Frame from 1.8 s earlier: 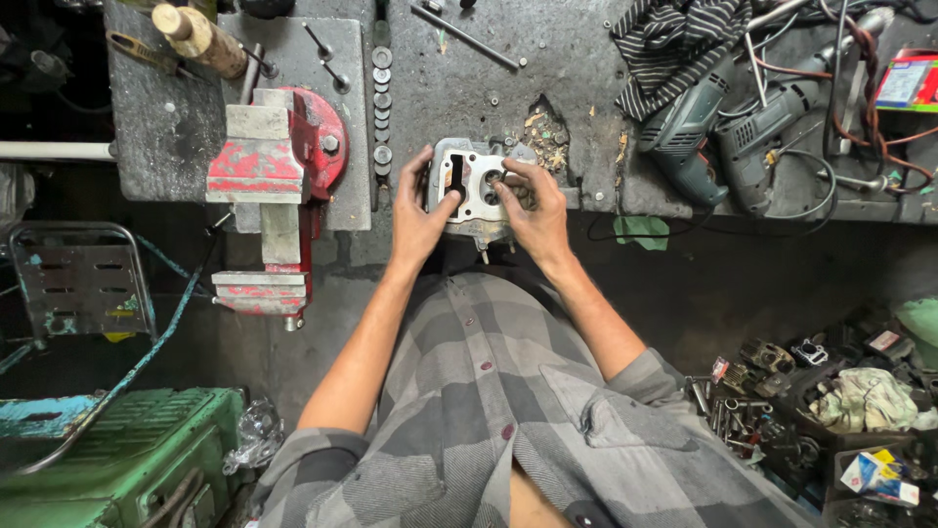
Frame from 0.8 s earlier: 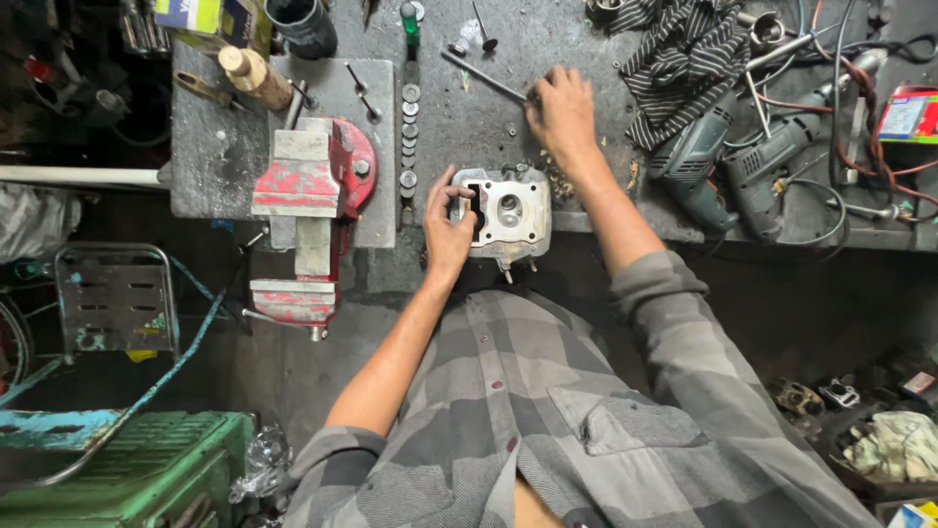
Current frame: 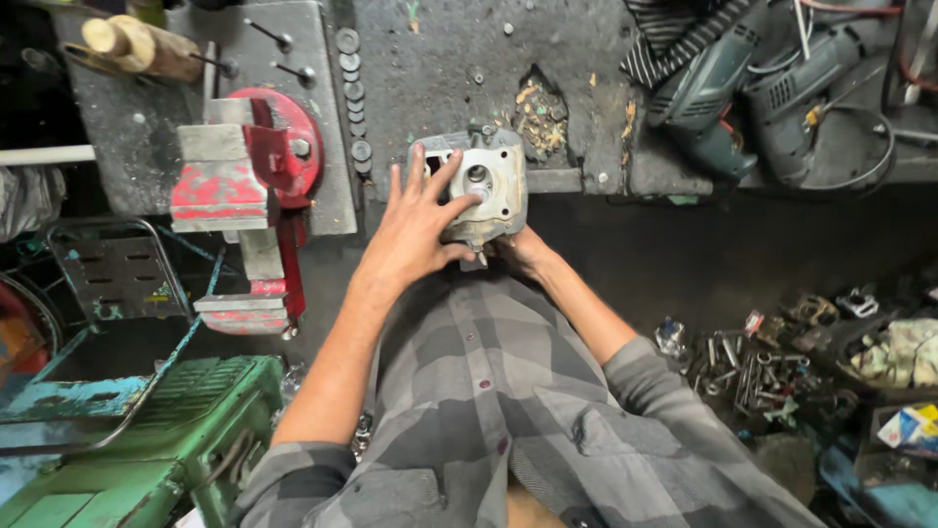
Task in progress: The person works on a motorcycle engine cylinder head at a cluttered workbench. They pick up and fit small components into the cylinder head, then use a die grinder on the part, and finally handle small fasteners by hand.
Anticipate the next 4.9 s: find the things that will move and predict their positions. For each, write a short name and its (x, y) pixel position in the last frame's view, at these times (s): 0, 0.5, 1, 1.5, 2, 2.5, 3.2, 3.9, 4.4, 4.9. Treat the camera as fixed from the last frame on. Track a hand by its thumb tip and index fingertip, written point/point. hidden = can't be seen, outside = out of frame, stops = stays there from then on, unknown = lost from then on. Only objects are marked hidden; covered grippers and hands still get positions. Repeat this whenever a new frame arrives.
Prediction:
left hand: (466, 263)/(477, 199) (454, 255)/(484, 199) (456, 246)/(481, 198) (492, 196)/(480, 107) (490, 202)/(474, 110) (491, 202)/(475, 107) (498, 131)/(481, 89) (442, 193)/(418, 143) (428, 161)/(414, 153) (425, 192)/(409, 177)
right hand: (484, 223)/(472, 215) (494, 221)/(469, 198) (488, 223)/(479, 189) (477, 209)/(475, 219) (475, 218)/(474, 222) (476, 215)/(473, 222) (482, 221)/(464, 204) (546, 182)/(534, 189) (515, 185)/(513, 184) (521, 161)/(518, 155)

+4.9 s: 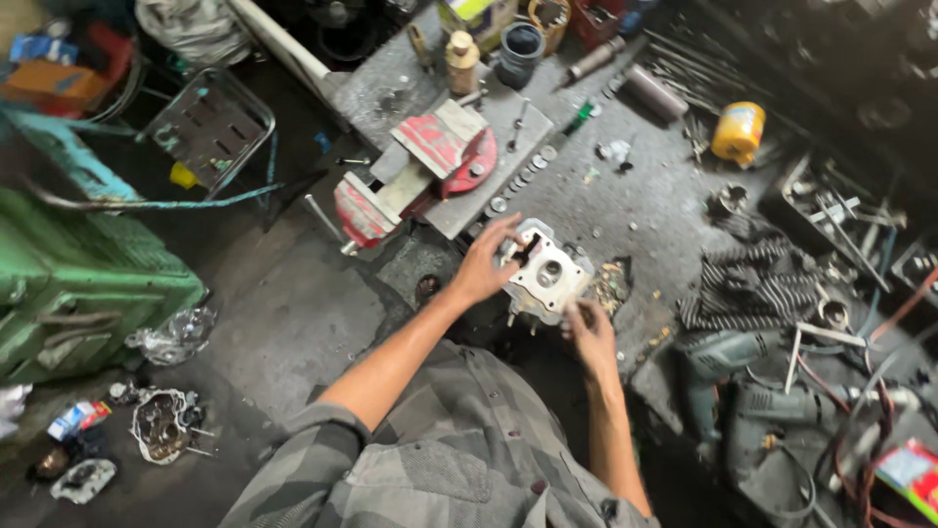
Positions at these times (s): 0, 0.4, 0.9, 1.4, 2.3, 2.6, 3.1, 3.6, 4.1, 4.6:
left hand: (516, 261)/(518, 244) (366, 161)/(373, 153) (384, 135)/(381, 97) (379, 133)/(378, 101) (385, 129)/(383, 97) (381, 113)/(378, 71) (496, 317)/(531, 264) (504, 348)/(532, 289) (485, 350)/(477, 335) (503, 313)/(514, 306)
right hand: (571, 307)/(570, 304) (641, 295)/(648, 289) (577, 276)/(596, 269) (560, 290)/(568, 286) (616, 309)/(620, 304) (621, 317)/(625, 312) (596, 314)/(600, 310) (607, 340)/(611, 335) (617, 333)/(618, 328) (563, 356)/(565, 350)

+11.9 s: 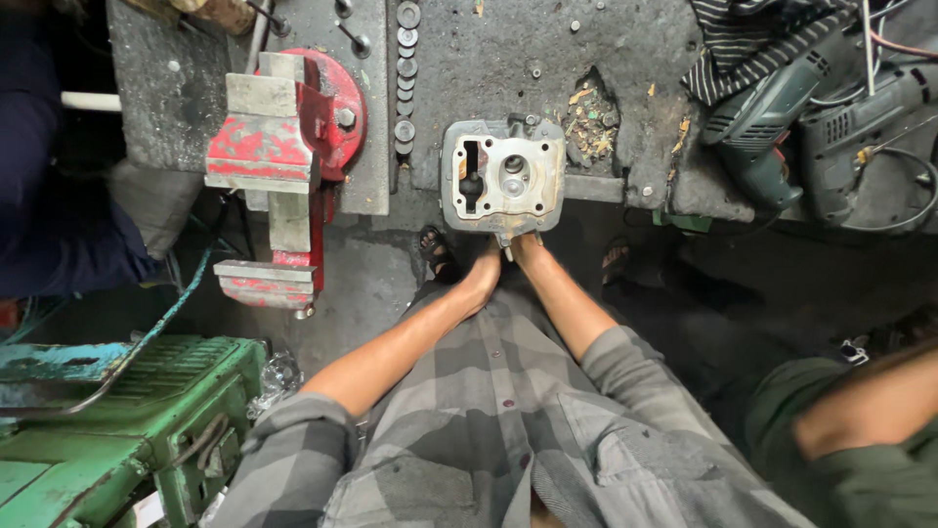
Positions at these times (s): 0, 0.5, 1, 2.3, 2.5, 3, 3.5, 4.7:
black and white striped cloth: (759, 38) (759, 38) (759, 38) outside outside stops
dark teal electric drill: (764, 114) (764, 114) (764, 114) (764, 114) (764, 114) (791, 136) (576, 420) (599, 415)
left hand: (502, 215)/(500, 208) (505, 209)/(505, 205) (486, 247)/(484, 237) (413, 257)/(417, 238) (414, 260)/(419, 242) (408, 282)/(425, 260) (521, 361)/(540, 313) (629, 407)/(618, 387)

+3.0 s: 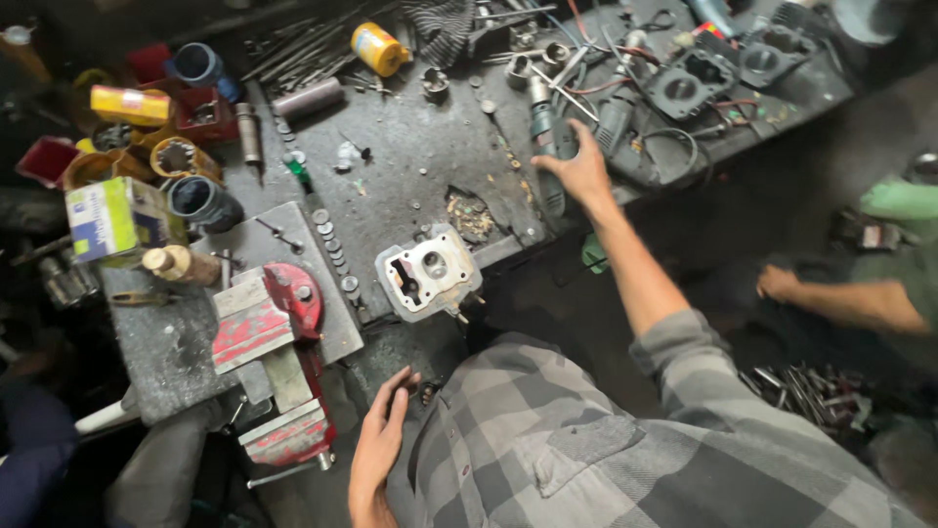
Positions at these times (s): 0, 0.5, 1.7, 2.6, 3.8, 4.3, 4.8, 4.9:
dark teal electric drill: (548, 150) (550, 369) (595, 385) (579, 489) outside (553, 430) (538, 374) (541, 372)
left hand: (403, 388)/(410, 367) (511, 379)/(507, 342) (611, 366)/(594, 357) (528, 377)/(483, 365) (534, 386)/(479, 366) (509, 372)/(459, 361) (492, 331)/(481, 329) (495, 321)/(473, 312)
right hand: (529, 160)/(569, 112) (522, 385)/(556, 318) (594, 381)/(573, 379) outside outside outside (540, 373)/(539, 379) (549, 374)/(536, 377)

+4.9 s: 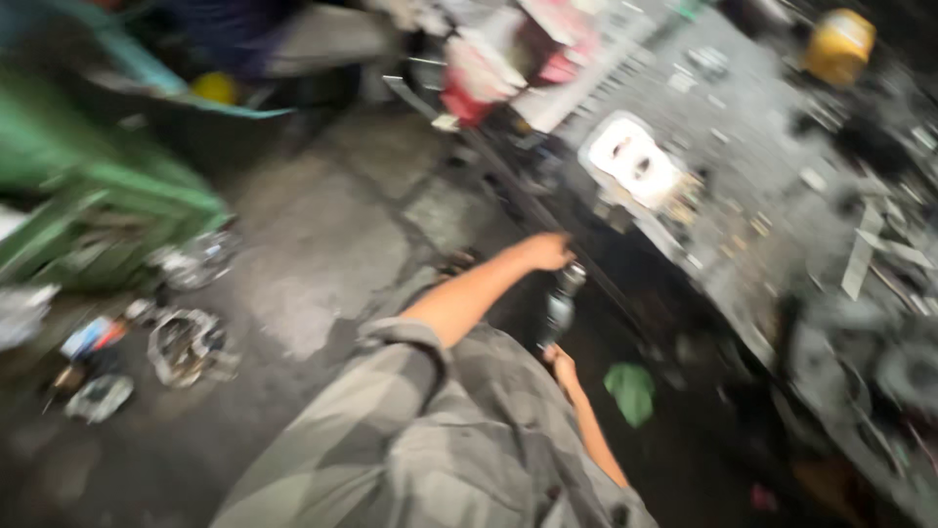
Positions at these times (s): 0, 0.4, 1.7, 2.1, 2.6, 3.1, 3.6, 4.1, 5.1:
dark teal electric drill: (558, 311) (561, 318) (550, 313) (554, 302) (543, 297) (527, 285) (528, 280) (534, 297) (543, 297)
left hand: (589, 254)/(586, 234) (587, 265)/(590, 258) (579, 258)/(579, 249) (586, 280)/(579, 259) (581, 276)/(569, 264) (571, 269)/(560, 266) (575, 263)/(562, 261) (597, 270)/(582, 268) (633, 209)/(628, 234)
right hand: (542, 333)/(532, 323) (543, 338)/(535, 322) (539, 332)/(534, 321) (540, 326)/(532, 315) (515, 306)/(533, 317) (514, 305)/(517, 293) (509, 300)/(514, 289) (519, 309)/(521, 293) (524, 315)/(529, 302)

